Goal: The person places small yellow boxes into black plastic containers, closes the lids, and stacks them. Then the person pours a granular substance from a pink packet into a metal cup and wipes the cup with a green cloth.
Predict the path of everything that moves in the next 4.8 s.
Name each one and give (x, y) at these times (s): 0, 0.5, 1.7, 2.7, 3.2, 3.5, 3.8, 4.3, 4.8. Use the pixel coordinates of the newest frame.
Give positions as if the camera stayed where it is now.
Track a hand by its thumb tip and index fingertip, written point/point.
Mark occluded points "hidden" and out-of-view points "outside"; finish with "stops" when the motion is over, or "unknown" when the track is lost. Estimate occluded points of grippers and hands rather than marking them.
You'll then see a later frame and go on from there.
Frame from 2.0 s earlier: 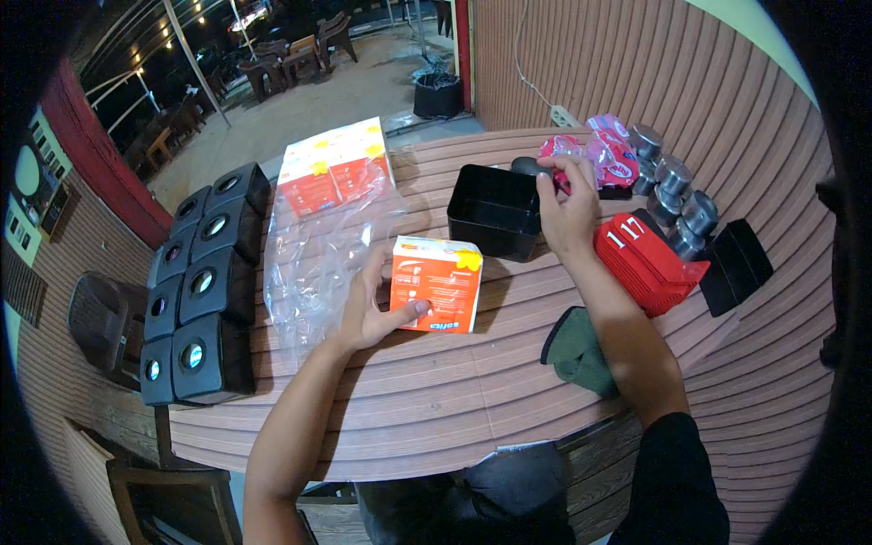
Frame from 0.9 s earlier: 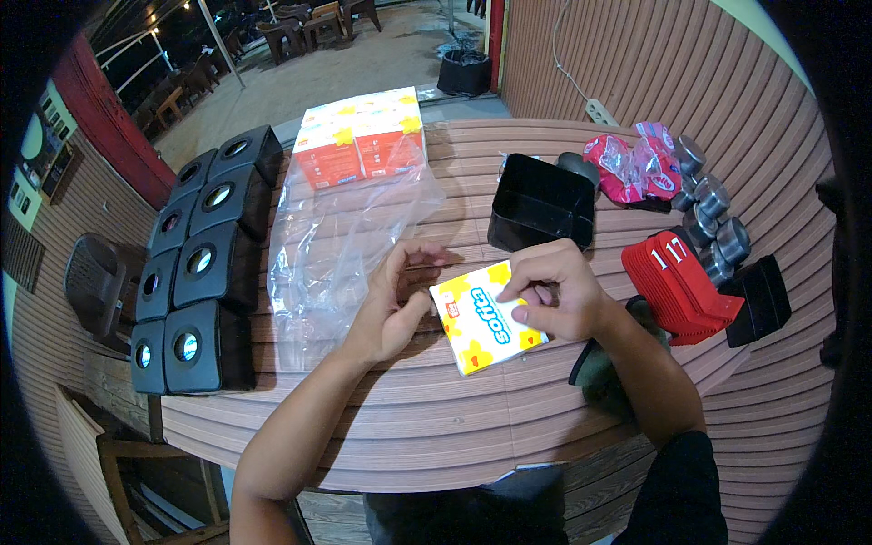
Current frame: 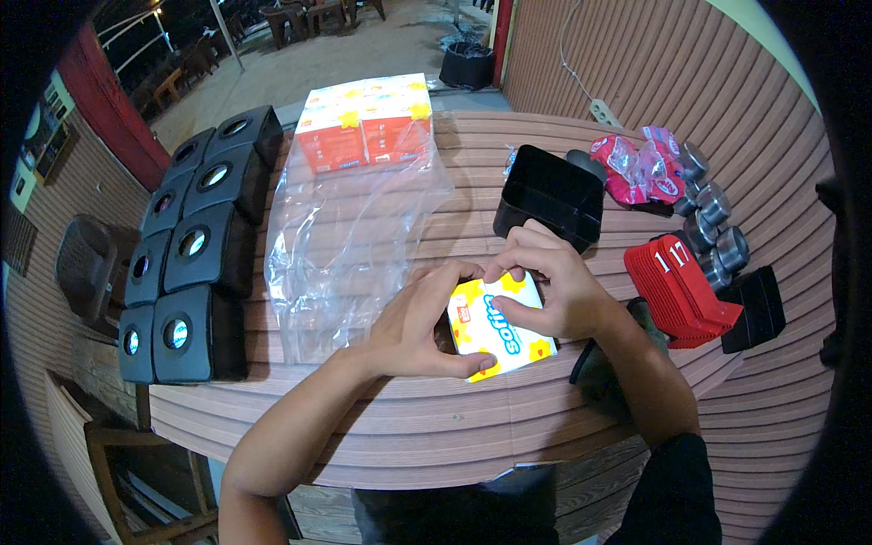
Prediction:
left hand: (487, 368)/(482, 276) (486, 368)/(481, 278) (490, 368)/(481, 281) (486, 317)/(479, 282) (492, 320)/(480, 271) (505, 372)/(503, 310) (505, 369)/(505, 336) (506, 366)/(507, 346) (498, 330)/(493, 320)
right hand: (499, 307)/(491, 279) (495, 309)/(494, 285) (495, 289)/(493, 278) (501, 326)/(492, 281) (498, 323)/(501, 282) (500, 318)/(497, 284) (498, 315)/(491, 279) (492, 317)/(490, 275) (487, 324)/(480, 294)

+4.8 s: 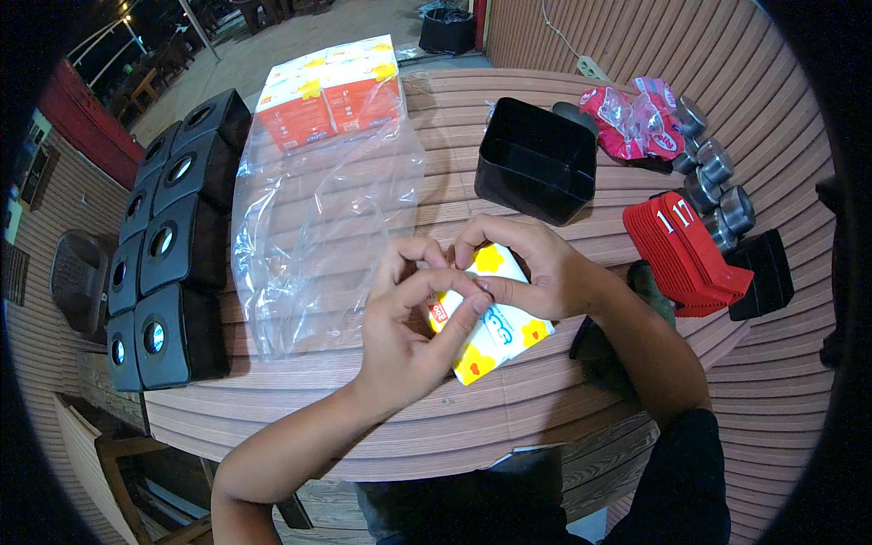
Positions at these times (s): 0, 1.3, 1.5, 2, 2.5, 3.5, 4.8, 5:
yellow and orange tissue pack: (490, 312) (482, 274) (478, 275) (521, 213) (536, 153) (474, 225) stops
black plastic container: (537, 159) (537, 159) (537, 159) (537, 159) (525, 169) (469, 228) (477, 228) (476, 228)
black lid with oval hole: (650, 165) (650, 165) (650, 165) (650, 165) (650, 165) (650, 165) (701, 170) (689, 142)
black lid with oval hole: hidden hidden hidden hidden hidden hidden (702, 180) (688, 153)
left hand: (485, 305)/(478, 294) (368, 221)/(368, 221) (366, 223)/(375, 225) (367, 224)/(381, 226) (385, 229)/(395, 233) (390, 225)/(399, 200) (432, 240)/(414, 192) (430, 242)/(408, 194)
right hand: (473, 298)/(463, 265) (486, 327)/(457, 213) (501, 330)/(457, 216) (503, 279)/(555, 140) (513, 183)/(543, 127) (690, 109)/(685, 114) (692, 192)/(713, 177) (684, 181)/(699, 150)

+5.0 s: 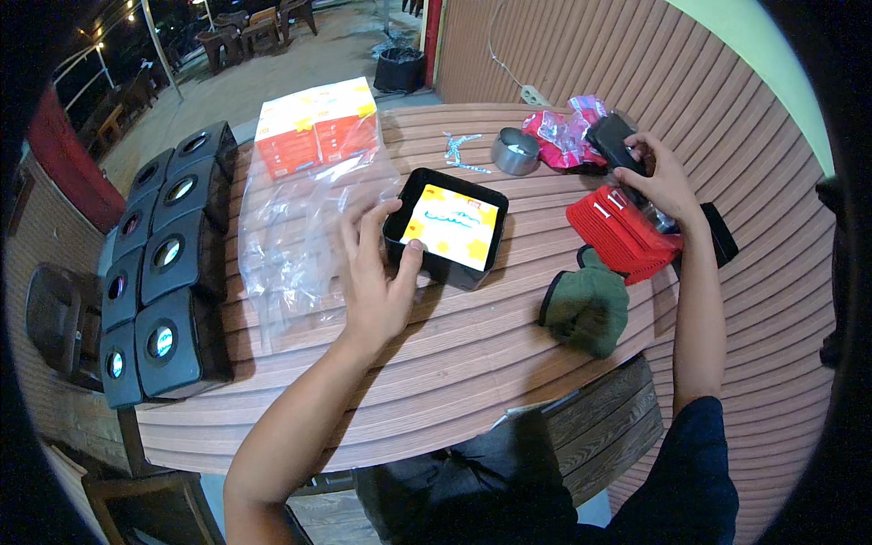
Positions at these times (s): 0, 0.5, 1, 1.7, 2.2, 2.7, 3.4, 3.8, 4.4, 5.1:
yellow and orange tissue pack: (451, 225) (452, 225) (464, 238) (461, 225) (471, 231) (470, 230) (491, 224) (320, 100) hidden hidden
black plastic container: (447, 230) (449, 231) (461, 238) (460, 238) (465, 242) (463, 244) (486, 246) (279, 153) (171, 174) (159, 180)
black lid with oval hole: (616, 144) (532, 174) (534, 144) (460, 231) (465, 233) (464, 232) (484, 228) (275, 111) (154, 149) (144, 154)
black lid with oval hole: (610, 150) (517, 179) (521, 195) stops
left hand: (411, 243)/(391, 205) (446, 276)/(430, 244) (463, 290)/(454, 263) (463, 296)/(413, 196) (457, 295)/(414, 199) (457, 294)/(417, 198) (432, 248)/(415, 191) (445, 237)/(440, 230) (435, 262)/(413, 248) (417, 302)/(390, 311)
right hand: (615, 176)/(626, 149) (544, 220)/(547, 189) (530, 185)/(543, 155) (477, 285)/(460, 236) (491, 295)/(461, 227) (485, 306)/(443, 193) (520, 285)/(483, 193) (341, 186)/(319, 66) (179, 167)/(174, 133) (169, 178)/(158, 144)

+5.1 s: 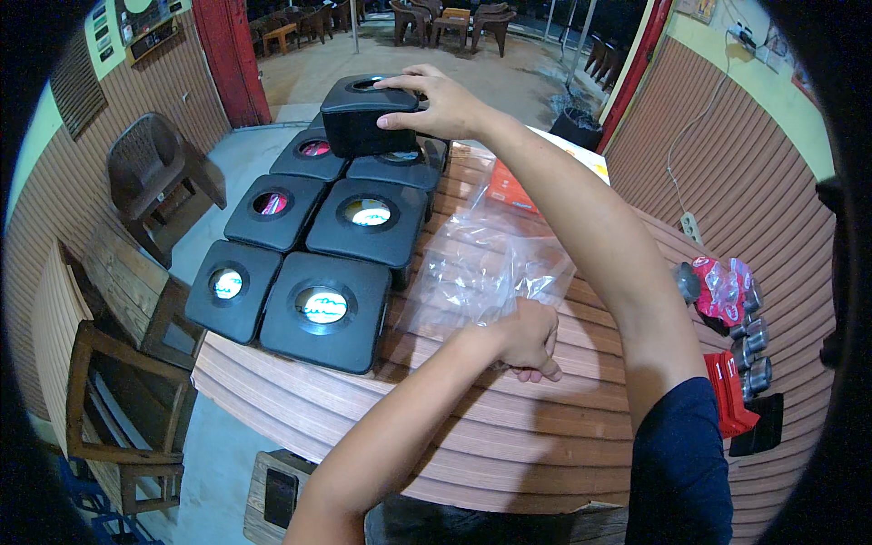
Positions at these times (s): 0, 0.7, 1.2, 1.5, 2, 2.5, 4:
black plastic container: (758, 425) (758, 425) (760, 433) (758, 425) (784, 407) (752, 432) (626, 357)
left hand: (559, 381)/(531, 377) (563, 370)/(528, 372) (550, 346)/(528, 338) (548, 342)/(530, 335) (554, 343)/(532, 341) (549, 342)/(533, 338) (425, 375)/(410, 374)
right hand: (379, 131)/(375, 88) (617, 190)/(607, 127) (772, 388)/(777, 385) (768, 407)/(775, 401) (790, 393)/(797, 386) (752, 422)/(771, 411) (638, 395)/(642, 387)

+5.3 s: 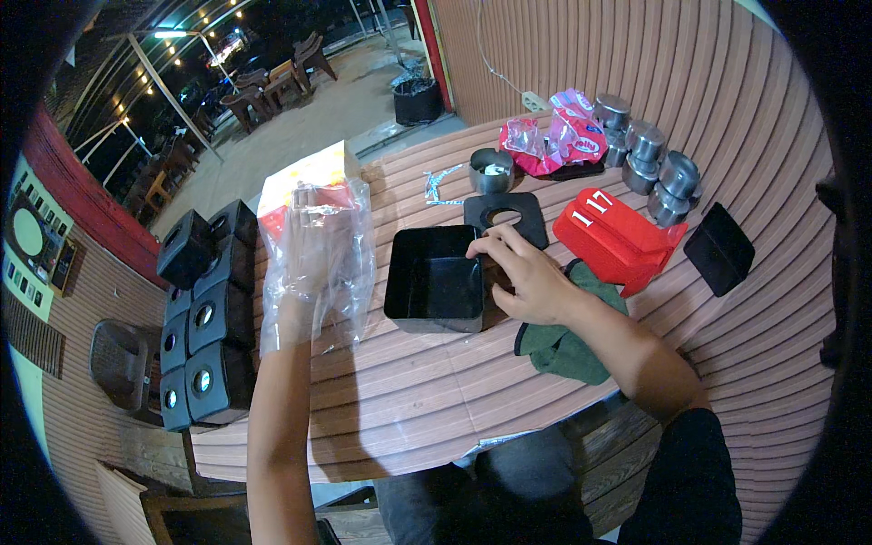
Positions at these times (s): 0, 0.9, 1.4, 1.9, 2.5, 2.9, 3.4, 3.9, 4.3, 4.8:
black plastic container: (436, 278) (433, 280) (431, 282) (433, 282) (420, 318) (417, 328) stops
yellow and orange tissue pack: (289, 218) (310, 209) (327, 210) (335, 276) (373, 444) (412, 221) (465, 175) (420, 251) (431, 251) (431, 253)
clear plastic bag: (316, 266) (316, 268) (305, 280) (304, 285) (295, 284) stops
left hand: (334, 227)/(318, 193) (325, 212)/(306, 179) (326, 223)/(304, 188) (341, 310)/(317, 261) (392, 459)/(331, 419) (400, 257)/(413, 212) (439, 264)/(445, 271) (437, 295)/(395, 215) (443, 289)/(412, 226) (442, 288)/(417, 227)
right hand: (494, 287)/(473, 254) (496, 286)/(473, 252) (497, 285)/(474, 253) (498, 289)/(475, 254) (496, 319)/(484, 289) (474, 214)/(447, 182) (488, 189)/(498, 138) (433, 265)/(431, 206) (437, 260)/(432, 229) (438, 260)/(441, 240)

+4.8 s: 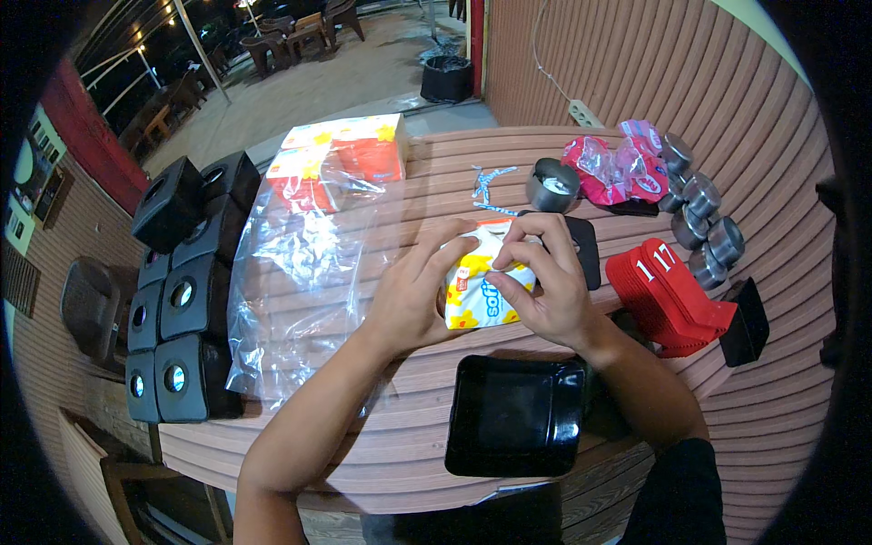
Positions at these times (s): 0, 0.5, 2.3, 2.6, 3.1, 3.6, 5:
yellow and orange tissue pack: (488, 277) (482, 269) (535, 416) (527, 413) (507, 415) (507, 415) (523, 405)
thin blue and white wrapper strip: hidden (489, 282) (503, 300) (505, 300) (493, 317) (493, 320) (496, 308)
left hand: (478, 310)/(474, 240) (481, 307)/(455, 220) (499, 465)/(533, 359) (497, 462)/(526, 352) (464, 380)/(449, 299) (440, 376)/(417, 303) (486, 447)/(509, 361)
right hand: (489, 284)/(502, 263) (491, 286)/(501, 274) (523, 249)/(505, 269) (519, 253)/(502, 271) (490, 274)/(501, 281) (489, 280)/(497, 282) (505, 264)/(515, 246)

